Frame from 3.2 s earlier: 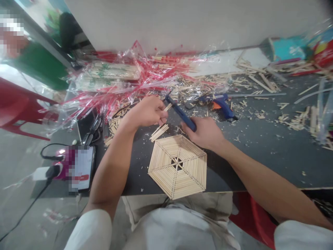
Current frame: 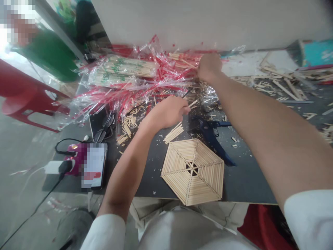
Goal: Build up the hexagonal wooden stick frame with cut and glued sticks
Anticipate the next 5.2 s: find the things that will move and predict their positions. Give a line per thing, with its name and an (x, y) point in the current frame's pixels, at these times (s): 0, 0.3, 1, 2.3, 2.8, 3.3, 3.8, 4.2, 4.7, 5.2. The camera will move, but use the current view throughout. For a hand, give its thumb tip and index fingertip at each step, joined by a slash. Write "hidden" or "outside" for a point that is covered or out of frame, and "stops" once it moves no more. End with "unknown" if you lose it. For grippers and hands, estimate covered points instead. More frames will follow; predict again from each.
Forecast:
short wooden stick: (193, 104) (192, 94) (193, 104) (191, 106) (191, 105) (189, 106) (190, 112) (188, 114) (181, 116) (180, 117)
wooden stick piece: hidden (196, 46) (197, 97) (194, 102) (195, 102) (192, 104) (198, 104) (197, 104) (188, 109) (186, 112)
left hand: (185, 110)/(183, 118) (186, 103)/(189, 102) (193, 109)/(188, 111) (188, 114)/(189, 104) (190, 116)/(194, 98) (189, 115)/(193, 99) (198, 106)/(196, 112) (198, 109)/(198, 116) (191, 117)/(187, 121) (188, 118)/(186, 122)
right hand: (193, 69)/(205, 70) (204, 61)/(208, 63) (190, 112)/(192, 114) (191, 109)/(197, 110) (192, 108)/(197, 111) (189, 109)/(195, 110) (194, 96)/(206, 102) (196, 99)/(204, 104) (208, 133)/(212, 121) (220, 141)/(223, 134)

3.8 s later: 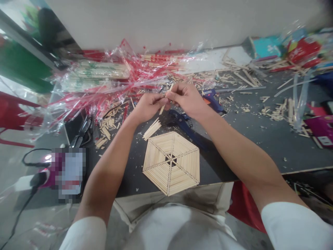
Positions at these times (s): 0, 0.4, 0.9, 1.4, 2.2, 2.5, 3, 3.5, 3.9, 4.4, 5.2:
blue cutter: (185, 125) (185, 125) (185, 125) (186, 123) (192, 113) (191, 114) (189, 116) (186, 116) stops
short wooden stick: (162, 108) (160, 110) (154, 112) (154, 114) (156, 114) (157, 114) (158, 115) (163, 118) stops
wooden stick piece: (166, 99) (165, 99) (159, 105) (160, 108) (161, 108) (162, 108) (163, 111) (167, 115) (166, 114) (167, 116) (167, 117)
left hand: (167, 101)/(168, 107) (168, 103)/(169, 110) (163, 112)/(161, 116) (162, 113)/(161, 118) (164, 113)/(164, 117) (164, 113)/(164, 117) (166, 115)/(165, 119) (170, 119)/(169, 123) (170, 119)/(168, 123) (172, 119)/(171, 123) (173, 118)/(171, 125)
right hand: (159, 92)/(173, 97) (161, 94)/(172, 98) (183, 125)/(185, 114) (194, 131)/(196, 124) (190, 127)/(198, 127) (191, 126)/(200, 128) (187, 125)/(197, 129) (184, 126)/(191, 129) (178, 123)/(192, 130) (178, 124)/(192, 128) (179, 124)/(190, 128)

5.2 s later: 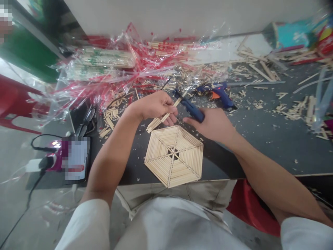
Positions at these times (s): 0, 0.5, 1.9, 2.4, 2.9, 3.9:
blue cutter: (192, 109) (195, 109) (198, 116) (198, 117) (199, 119) (195, 120)
short wooden stick: (170, 112) (154, 111) hidden hidden hidden hidden
wooden stick piece: (172, 109) (152, 114) hidden (154, 116) (154, 116) hidden
left hand: (178, 111)/(176, 119) (149, 116)/(148, 120) unknown
right hand: (184, 118)/(195, 122) (191, 115)/(200, 121) (196, 123)/(210, 116) (197, 125)/(206, 109) (194, 125)/(206, 116) (199, 106)/(193, 102)

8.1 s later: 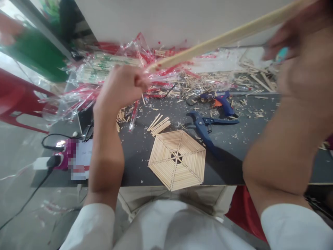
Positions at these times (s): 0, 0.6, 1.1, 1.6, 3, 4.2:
bunch of wooden chopsticks: (193, 72) (180, 94) (177, 90) (163, 94) (140, 105) (140, 105)
long wooden chopstick: hidden hidden hidden (178, 95) (189, 92) (183, 88)
left hand: (153, 87)/(145, 88) (109, 75)/(102, 74) (174, 102)/(171, 105) (155, 99)/(154, 100) (157, 118)/(157, 119) (165, 84)/(156, 63)

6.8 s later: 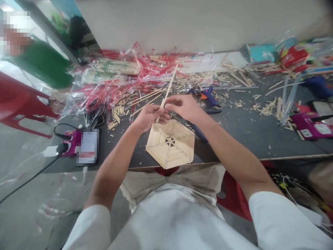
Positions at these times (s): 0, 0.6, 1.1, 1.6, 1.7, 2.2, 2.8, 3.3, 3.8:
blue cutter: (198, 129) (194, 116) (187, 112) (179, 112) (178, 111) (175, 113) (202, 121) (200, 122) hidden
long wooden chopstick: (168, 90) (166, 96) (169, 97) (173, 101) (173, 100) (164, 113) (152, 108) (151, 107) (154, 109)
left hand: (166, 109)/(167, 113) (165, 112)/(165, 116) (165, 113)/(167, 118) (167, 115)/(168, 121) (166, 115)/(168, 121) (165, 118)/(164, 124) (148, 112)/(151, 115) (150, 110)/(154, 112) (151, 112)/(153, 118)
right hand: (165, 107)/(167, 103) (200, 125)/(200, 109) (191, 122)/(194, 121) (179, 120)/(186, 123) (175, 116)/(187, 123) (178, 114)/(188, 125) (200, 125)/(209, 114) (171, 93)/(166, 88) (164, 89)/(161, 91)

